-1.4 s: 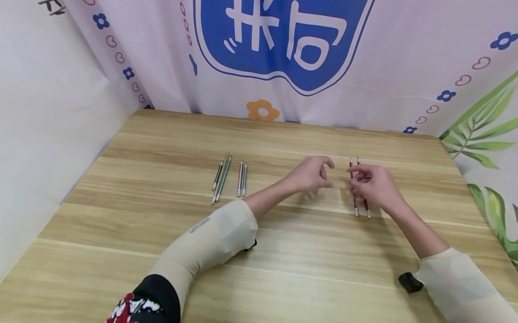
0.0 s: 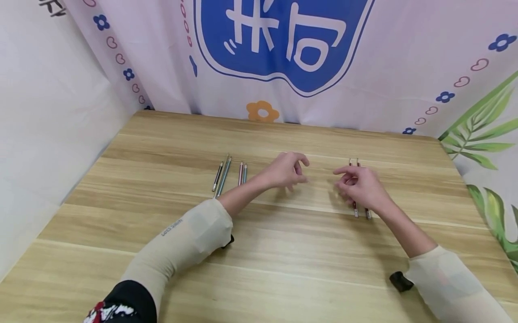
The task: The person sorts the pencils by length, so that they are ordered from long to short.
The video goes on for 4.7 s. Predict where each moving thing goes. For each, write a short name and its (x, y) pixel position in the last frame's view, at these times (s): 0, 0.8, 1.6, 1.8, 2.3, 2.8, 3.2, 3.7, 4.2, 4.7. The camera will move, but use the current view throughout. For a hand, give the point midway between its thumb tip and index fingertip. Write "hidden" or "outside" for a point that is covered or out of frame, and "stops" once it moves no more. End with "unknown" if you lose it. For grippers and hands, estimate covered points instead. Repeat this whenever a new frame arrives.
left hand: (301, 174) (291, 172) (275, 165) (270, 163) (257, 158) (248, 154) (241, 152) (230, 148) (219, 148) (213, 151)
right hand: (328, 180) (319, 179) (309, 175) (307, 175) (296, 175) (290, 175) (284, 176) (271, 177) (261, 180) (248, 181)

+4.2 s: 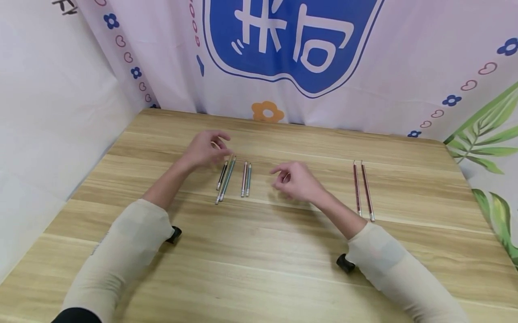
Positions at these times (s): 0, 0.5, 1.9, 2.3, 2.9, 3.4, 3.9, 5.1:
left hand: (224, 147) (218, 150) (217, 164) (215, 165) (209, 164) stops
right hand: (265, 180) (253, 180) (231, 179) (223, 180) (215, 180) (214, 181) (213, 188) (212, 193)

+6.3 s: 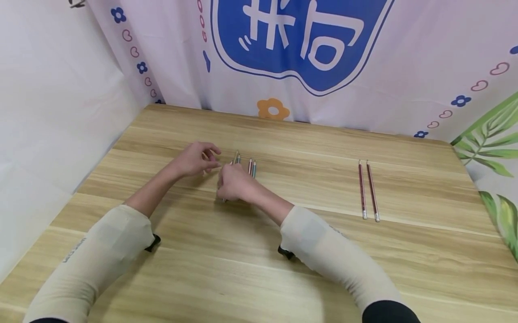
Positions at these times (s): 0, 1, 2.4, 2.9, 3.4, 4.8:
yellow pencil: (234, 161) (234, 163) hidden (232, 168) (247, 171) (286, 165)
left hand: (213, 160) (213, 161) (215, 162) (216, 163) (217, 162) (225, 158)
right hand: (219, 195) (218, 196) (220, 180) (224, 176) (239, 175) (279, 165)

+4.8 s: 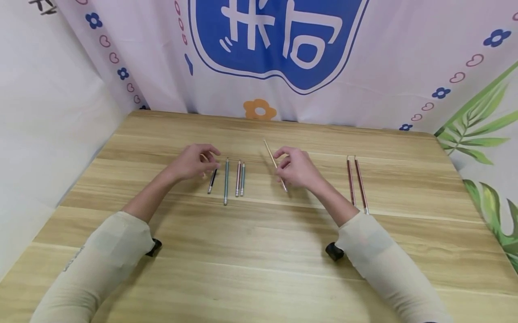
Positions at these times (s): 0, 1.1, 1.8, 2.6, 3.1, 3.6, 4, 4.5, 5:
yellow pencil: (275, 165) (291, 167) (294, 165) (295, 166) (296, 166) (297, 167) (305, 170) (317, 172) (321, 174)
long teal pencil: (227, 181) (227, 181) (227, 181) (233, 184) (232, 184) (232, 183) (230, 181) (240, 176) (253, 176)
left hand: (213, 162) (216, 166) (220, 173) (224, 174) (223, 173) (222, 172) (221, 168) (230, 163) (242, 164)
right hand: (268, 165) (282, 166) (286, 164) (287, 165) (289, 165) (290, 166) (296, 167) (308, 169) (311, 171)

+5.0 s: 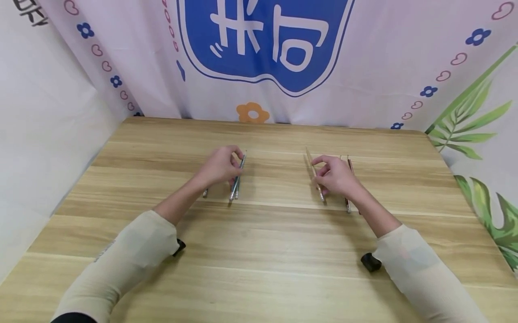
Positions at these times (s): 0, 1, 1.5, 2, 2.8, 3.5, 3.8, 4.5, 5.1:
yellow pencil: (315, 174) (321, 176) (324, 176) (327, 178) (332, 180) stops
long teal pencil: (238, 177) (250, 178) (258, 178) (264, 181) (274, 182) (283, 184) (285, 184) (289, 186) (295, 184)
left hand: (236, 167) (249, 169) (256, 170) (261, 172) (274, 173) (282, 176) (283, 177) (287, 178) (294, 176)
right hand: (305, 172) (312, 172) (315, 173) (317, 176) (321, 178) (322, 178) stops

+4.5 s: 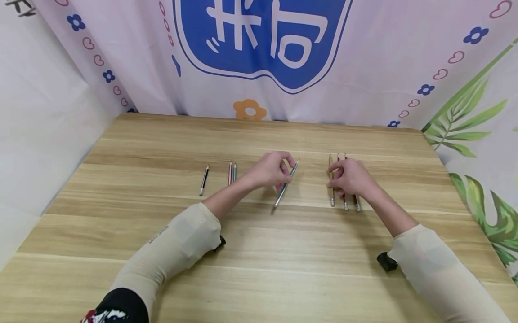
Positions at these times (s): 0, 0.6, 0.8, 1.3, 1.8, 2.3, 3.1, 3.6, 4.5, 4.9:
long teal pencil: (287, 184) (293, 182) (296, 182) (303, 182) (305, 183) (309, 183) (316, 180) stops
left hand: (285, 176) (292, 174) (295, 174) (301, 174) (303, 174) (307, 174) (313, 172) stops

